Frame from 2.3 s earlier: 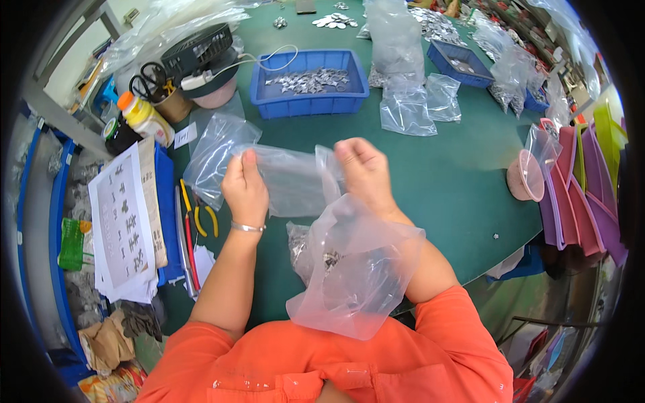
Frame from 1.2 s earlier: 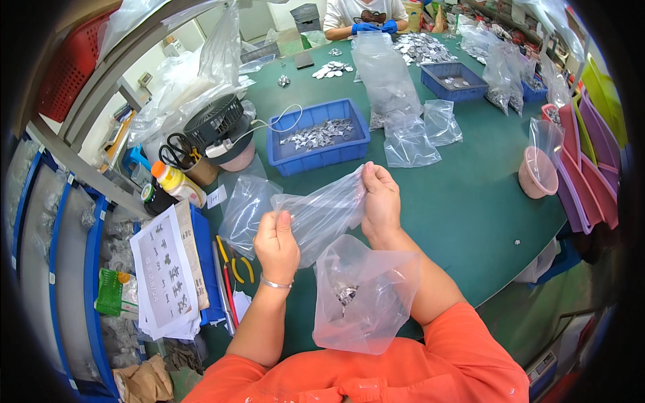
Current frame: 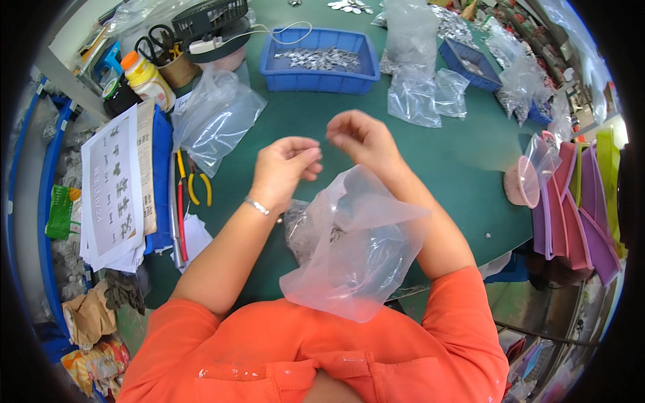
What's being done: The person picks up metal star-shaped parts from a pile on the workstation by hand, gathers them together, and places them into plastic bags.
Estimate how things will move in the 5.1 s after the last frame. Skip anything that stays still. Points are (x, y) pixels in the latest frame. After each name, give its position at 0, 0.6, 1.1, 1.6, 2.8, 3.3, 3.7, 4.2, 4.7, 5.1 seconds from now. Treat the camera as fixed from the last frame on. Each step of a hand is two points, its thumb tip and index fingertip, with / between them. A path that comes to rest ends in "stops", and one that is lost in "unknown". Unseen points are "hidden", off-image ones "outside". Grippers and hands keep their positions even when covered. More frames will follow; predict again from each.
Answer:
empty clear plastic bag: (414, 99) (367, 107) (252, 114) (197, 121) (222, 109) hidden hidden hidden hidden hidden
small empty clear plastic bag: (451, 94) (451, 94) (451, 94) (451, 94) (381, 96) (219, 114) (214, 118) stops
plastic bag of metal star parts: (343, 242) (343, 242) (343, 242) (343, 242) (343, 242) (343, 242) (343, 242) (361, 228) (502, 196) (494, 207)
metal star-shaped part: hidden hidden hidden hidden hidden hidden hidden (269, 225) (281, 237) (300, 236)
left hand: (316, 149)/(315, 144) (322, 147)/(308, 138) (200, 119)/(216, 140) (165, 121)/(174, 125) (194, 111)/(178, 109) (205, 108)/(195, 107) (210, 121)/(212, 112) (261, 198)/(291, 189) (220, 195)/(298, 195) (239, 194)/(317, 195)
right hand: (336, 139)/(332, 130) (395, 94)/(401, 90) (348, 47)/(344, 58) (237, 105)/(205, 101) (390, 70)/(400, 65) (212, 112)/(204, 88) (381, 166)/(327, 113) (363, 203)/(366, 187) (513, 175)/(520, 167) (450, 213)/(453, 204)

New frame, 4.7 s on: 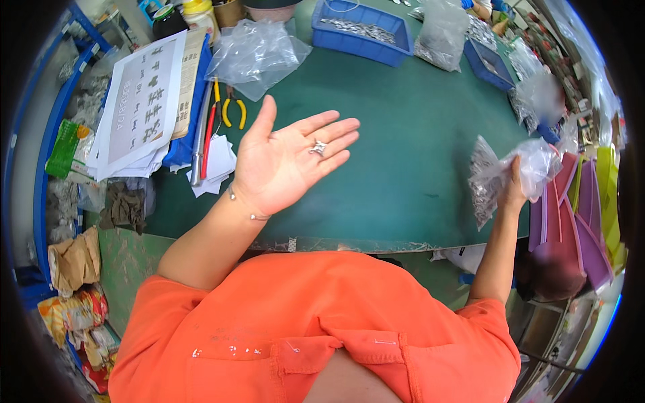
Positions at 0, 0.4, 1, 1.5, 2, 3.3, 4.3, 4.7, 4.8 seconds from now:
metal star-shaped part: (319, 148) (335, 153) (342, 162) (346, 149) (347, 146) hidden hidden hidden hidden
large frosted bag of metal parts: (441, 35) (441, 35) (441, 35) (441, 35) (441, 35) (452, 42) (416, 146) (409, 149) (410, 150)
left hand: (271, 98)/(340, 114) (287, 102)/(355, 121) (301, 121)/(360, 141) (295, 114)/(356, 129) (297, 112)/(356, 126) (286, 129)/(301, 130) (381, 196)/(390, 130) (364, 189)/(371, 143) (363, 188)/(372, 146)
right hand: (517, 158)/(523, 153) (462, 169)/(465, 162) (348, 164)/(351, 155) (378, 155)/(382, 144) (358, 159)/(370, 139) (462, 46)/(472, 56) (437, 140)/(450, 112) unknown

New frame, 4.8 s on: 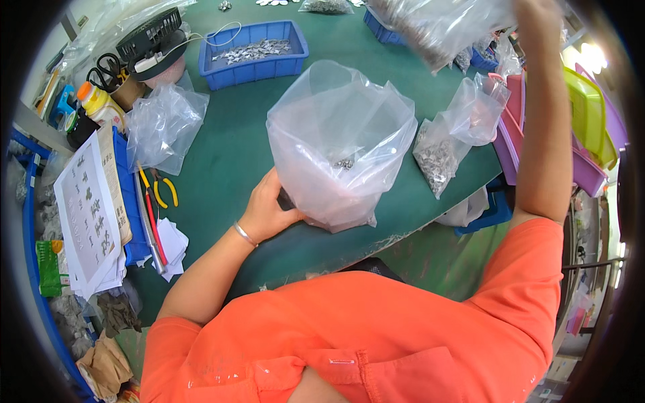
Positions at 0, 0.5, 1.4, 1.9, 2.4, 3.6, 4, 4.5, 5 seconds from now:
large frosted bag of metal parts: (340, 153) (315, 162) (335, 186) (343, 170) (352, 184) (348, 200) (348, 179) (353, 173) (362, 182)
small clear bag of metal parts: (443, 27) hidden hidden (358, 96) stops
large clear bag of metal parts: hidden hidden (389, 65) (356, 26) (323, 80) stops
small clear bag of dark metal parts: hidden hidden hidden hidden hidden hidden (398, 136) (390, 26) (274, 118)
left hand: (307, 213)/(298, 170) (285, 248)/(279, 192) (324, 226)/(329, 173) (309, 234)/(310, 184) (310, 232)/(320, 184) (300, 244)/(286, 180) (300, 245)/(283, 179) (313, 231)/(307, 163) (324, 235)/(329, 183)
right hand: outside (351, 89)/(353, 61) (471, 10)/(463, 5) outside (370, 45)/(374, 28) (357, 232)/(353, 208) (461, 94)/(430, 88) outside (295, 73)/(291, 70)

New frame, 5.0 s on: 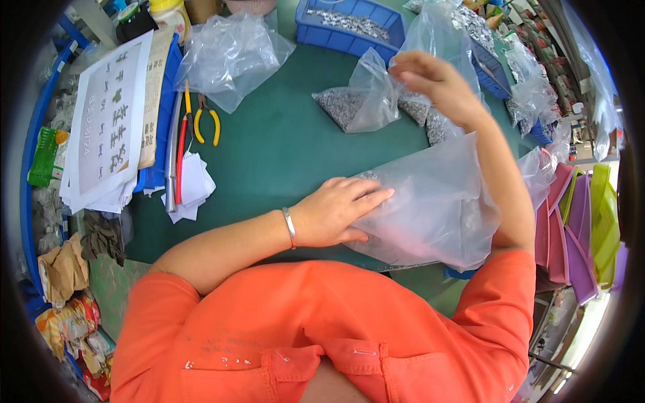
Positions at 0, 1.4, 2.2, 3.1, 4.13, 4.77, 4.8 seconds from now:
large frosted bag of metal parts: (423, 207) (411, 216) (405, 209) (409, 202) (410, 214) stops
nearly empty clear bag of metal parts: hidden hidden hidden (529, 158) (485, 133) (494, 123) (489, 127)
left hand: (361, 237)/(392, 192) (366, 233)/(378, 171) (351, 224)/(364, 165) (351, 227)/(356, 165) (346, 222)/(370, 192) (343, 224)/(371, 197) (343, 224)/(370, 198)
right hand: (410, 72)/(405, 66) (439, 259)/(432, 247) (402, 226)/(400, 209) (564, 177)/(561, 155) (518, 137)/(517, 114) (515, 127)/(514, 111) (508, 129)/(506, 115)

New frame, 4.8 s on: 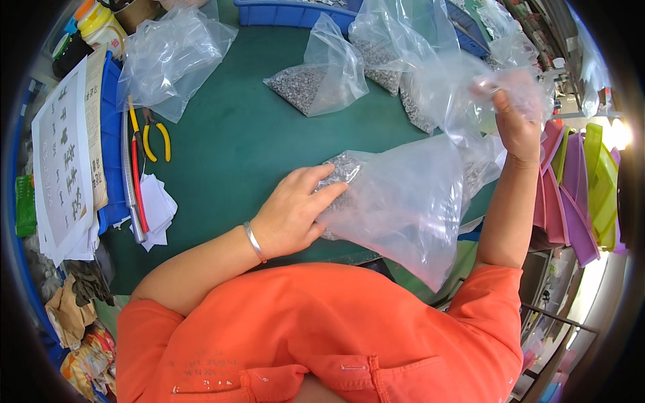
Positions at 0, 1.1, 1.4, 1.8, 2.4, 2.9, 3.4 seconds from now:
large frosted bag of metal parts: (393, 201) (380, 215) (302, 227) (255, 190) (258, 180) (270, 184) (285, 180)
small clear bag of dark metal parts: (319, 77) (319, 77) (319, 77) (319, 77) (319, 77) (319, 77) (320, 37)
nearly empty clear bag of metal parts: (474, 93) (377, 127) (377, 127) (377, 127) (406, 132) (376, 152) (376, 152)
left hand: (319, 218)/(343, 187) (325, 218)/(338, 193) (248, 216)/(255, 206) (201, 189)/(203, 178) (224, 209)/(209, 178) (236, 260)/(216, 209) (244, 258)/(220, 208)
right hand: (494, 92)/(491, 76) (360, 234)/(370, 182) (325, 234)/(324, 213) (286, 212)/(290, 183) (383, 169)/(385, 154) (340, 162)/(349, 117) (336, 13)/(342, 13)

